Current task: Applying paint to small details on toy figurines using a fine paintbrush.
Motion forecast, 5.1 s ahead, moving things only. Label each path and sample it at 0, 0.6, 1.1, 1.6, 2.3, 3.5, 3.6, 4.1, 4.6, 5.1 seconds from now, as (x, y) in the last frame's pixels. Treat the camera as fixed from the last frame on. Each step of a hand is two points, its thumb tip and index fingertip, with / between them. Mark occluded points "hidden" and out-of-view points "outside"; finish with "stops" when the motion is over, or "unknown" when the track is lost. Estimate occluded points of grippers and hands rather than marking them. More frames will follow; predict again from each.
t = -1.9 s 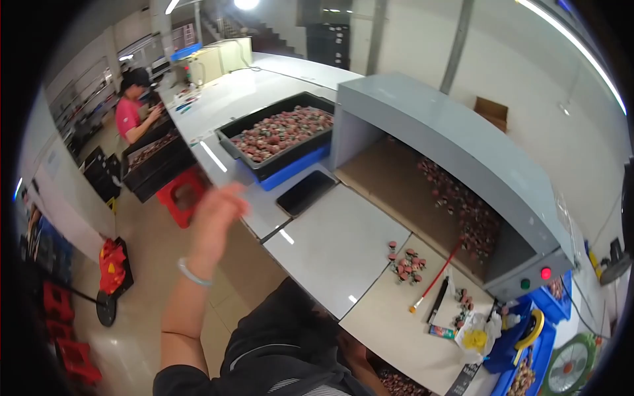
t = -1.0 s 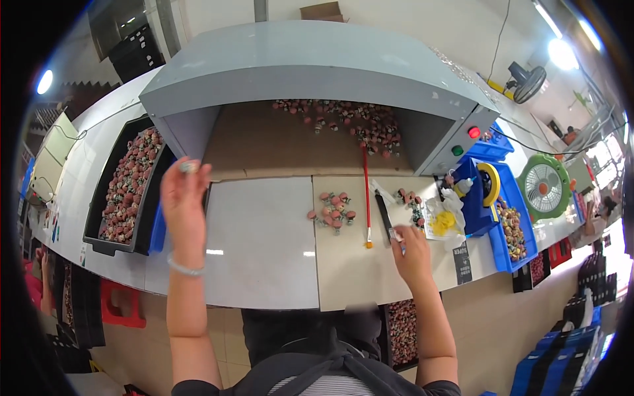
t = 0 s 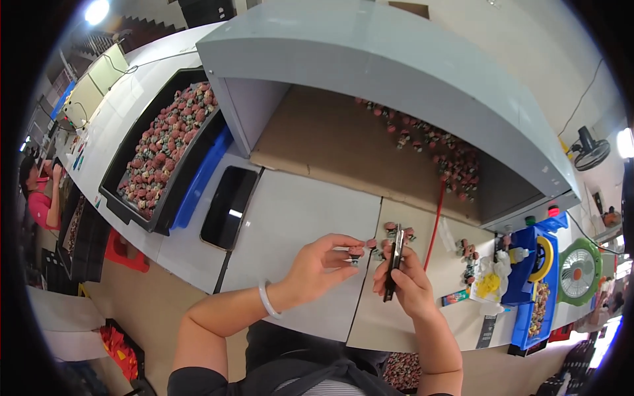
red paintbrush: (435, 230) (435, 230) (441, 233) (451, 262) (465, 236) (444, 235) stops
black craft knife: (393, 263) (399, 279) (433, 271) (413, 268) (454, 258) (400, 291) stops
small pink-headed figurine: (355, 254) (360, 271) (354, 268) (351, 268) (362, 270) (363, 278) stops
left hand: (351, 270)/(356, 243) (354, 286)/(365, 260) (352, 281)/(356, 264) (353, 281)/(351, 267) (358, 283)/(368, 266) (358, 282)/(360, 273) stops
right hand: (393, 268)/(384, 250) (389, 274)/(394, 266) (429, 272)/(434, 269) (398, 260)/(401, 259) (453, 265)/(457, 259) (366, 287)/(387, 291) (365, 288)/(387, 291) stops

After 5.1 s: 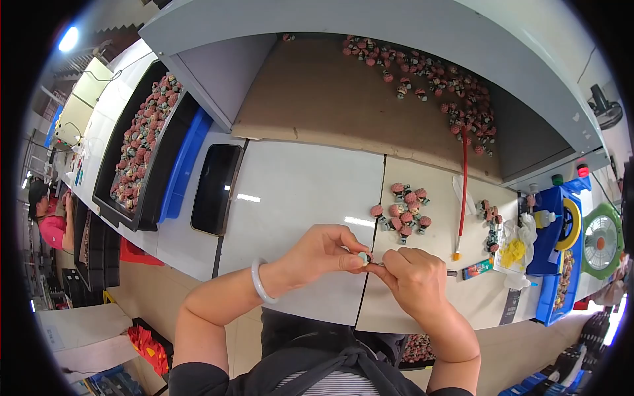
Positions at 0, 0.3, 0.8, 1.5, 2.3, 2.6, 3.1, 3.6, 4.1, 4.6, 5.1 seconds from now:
red paintbrush: (464, 196) (464, 196) (464, 196) (464, 196) (464, 196) (462, 191) (479, 260) (490, 211) (435, 188) stops
black craft knife: (413, 268) (408, 257) (409, 266) (404, 269) (471, 219) (465, 223) (434, 263) (454, 249) (406, 262) (396, 255) (407, 253)
small pink-headed figurine: (364, 258) (363, 243) (367, 262) (369, 264) (369, 253) (366, 253) (367, 261) (368, 262) (367, 263) (364, 257) (137, 173)
left hand: (358, 263)/(360, 252) (356, 239)/(367, 238) (361, 273)/(372, 255) (360, 275)/(360, 265) (363, 261)/(370, 247) (363, 268)/(372, 240) (364, 277)/(365, 254) (364, 276)/(368, 253) (360, 276)/(375, 250) (359, 271)/(371, 241) (139, 179)/(132, 165)
right hand: (370, 269)/(398, 272) (390, 257)/(396, 254) (370, 276)/(388, 266) (366, 280)/(385, 270) (440, 229)/(456, 223) (462, 226)/(471, 222) (423, 246)/(431, 245) (443, 241)/(449, 240) (395, 263)/(402, 255) (375, 263)/(396, 258) (390, 256)/(403, 253)

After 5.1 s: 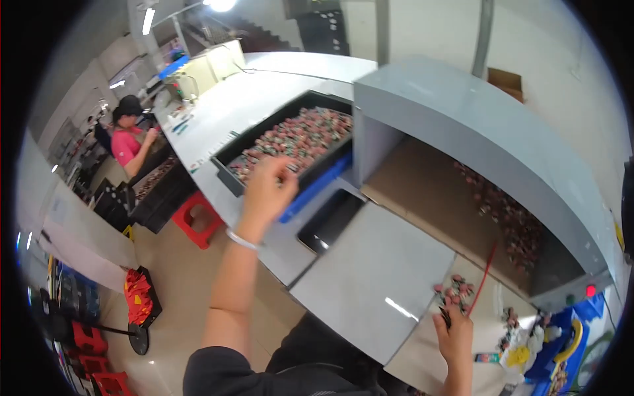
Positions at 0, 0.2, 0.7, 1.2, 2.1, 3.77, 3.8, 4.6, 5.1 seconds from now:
black craft knife: (446, 318) (426, 316) (426, 319) (437, 326) (431, 325) outside outside (540, 390) outside
small pink-headed figurine: (438, 289) (438, 289) (435, 279) (429, 311) (422, 313) (419, 304) stops
left hand: (288, 176)/(287, 162) (293, 169)/(295, 155) (424, 284)/(436, 279) (422, 321)/(443, 300) (420, 332)/(427, 308) (411, 314)/(422, 296) (411, 314)/(422, 296) (411, 317)/(425, 300) (413, 318)/(427, 300)
right hand: (434, 316)/(443, 318) (417, 319)/(427, 319) (419, 321)/(428, 321) (428, 317)/(435, 319) (418, 322)/(429, 324) (545, 382)/(551, 378) (543, 382)/(549, 378) (543, 382)/(544, 384) (547, 378)/(543, 382)

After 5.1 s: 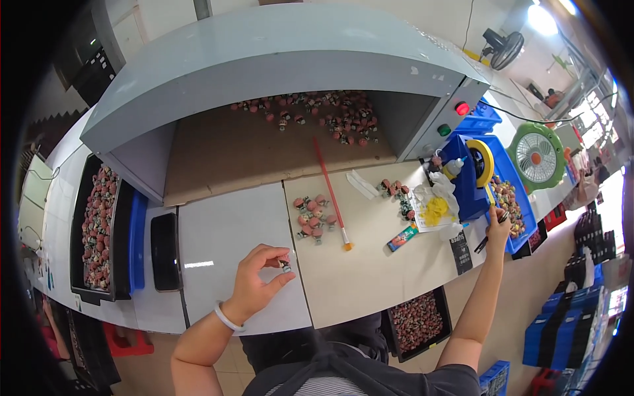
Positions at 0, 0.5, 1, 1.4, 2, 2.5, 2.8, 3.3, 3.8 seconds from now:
black craft knife: (488, 236) (496, 256) (326, 267) (324, 261) (321, 276) (482, 263) (538, 250) (524, 231) (535, 229)
small pink-headed figurine: (283, 264) (202, 229) (292, 270) (296, 273) (319, 275) (339, 276) hidden hidden hidden
small yellow scrap: (490, 197) (512, 226) (301, 271) (303, 266) hidden hidden hidden hidden hidden
left hand: (291, 276)/(286, 252) (217, 238)/(206, 222) (296, 281)/(288, 261) (300, 284)/(291, 264) (309, 281)/(308, 271) (304, 272)/(318, 255) (274, 255)/(282, 253) (280, 256)/(286, 249) (291, 204)/(293, 193)
right hand: (493, 206)/(492, 211) (512, 226)/(508, 229) (303, 272)/(310, 274) (298, 267)/(310, 263) (307, 277)/(298, 269) (344, 281)/(345, 266) (538, 234)/(540, 227) (520, 222)/(526, 221) (527, 218)/(533, 210)

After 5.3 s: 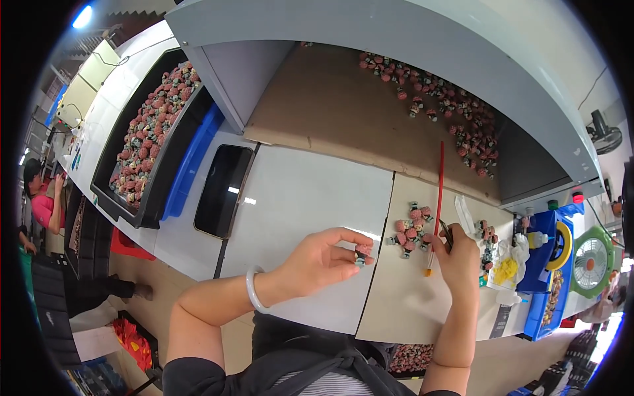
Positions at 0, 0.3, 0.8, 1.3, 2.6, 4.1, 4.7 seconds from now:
black craft knife: (447, 236) (443, 233) (399, 274) (392, 284) (387, 291) stops
small pink-headed figurine: (363, 254) (362, 255) (370, 267) (369, 276) (372, 286) stops
left hand: (354, 274)/(367, 247) (357, 273)/(367, 244) (363, 262)/(375, 263) (362, 291)/(374, 269) (358, 300)/(376, 277) stops
right hand: (437, 236)/(443, 238) (439, 236)/(445, 237) (383, 275)/(391, 269) (370, 291)/(391, 283) (365, 302)/(386, 290) stops

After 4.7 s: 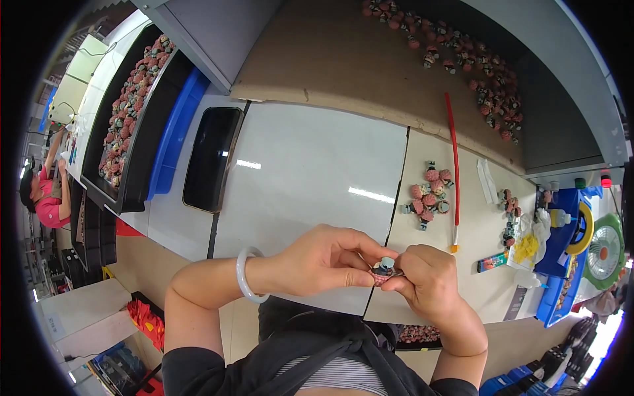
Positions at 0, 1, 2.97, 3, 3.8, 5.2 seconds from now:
small pink-headed figurine: (384, 269) (382, 266) (394, 205) (395, 202) (392, 227) (379, 263)
left hand: (367, 284)/(389, 255) (369, 284)/(387, 254) (401, 231)/(408, 207) (412, 230)/(420, 209) (390, 250)/(404, 219) (369, 284)/(382, 251)
right hand: (374, 288)/(402, 273) (375, 279)/(401, 271) (422, 268)/(433, 263) (423, 260)/(432, 256) (447, 239)/(437, 238) (374, 277)/(401, 270)

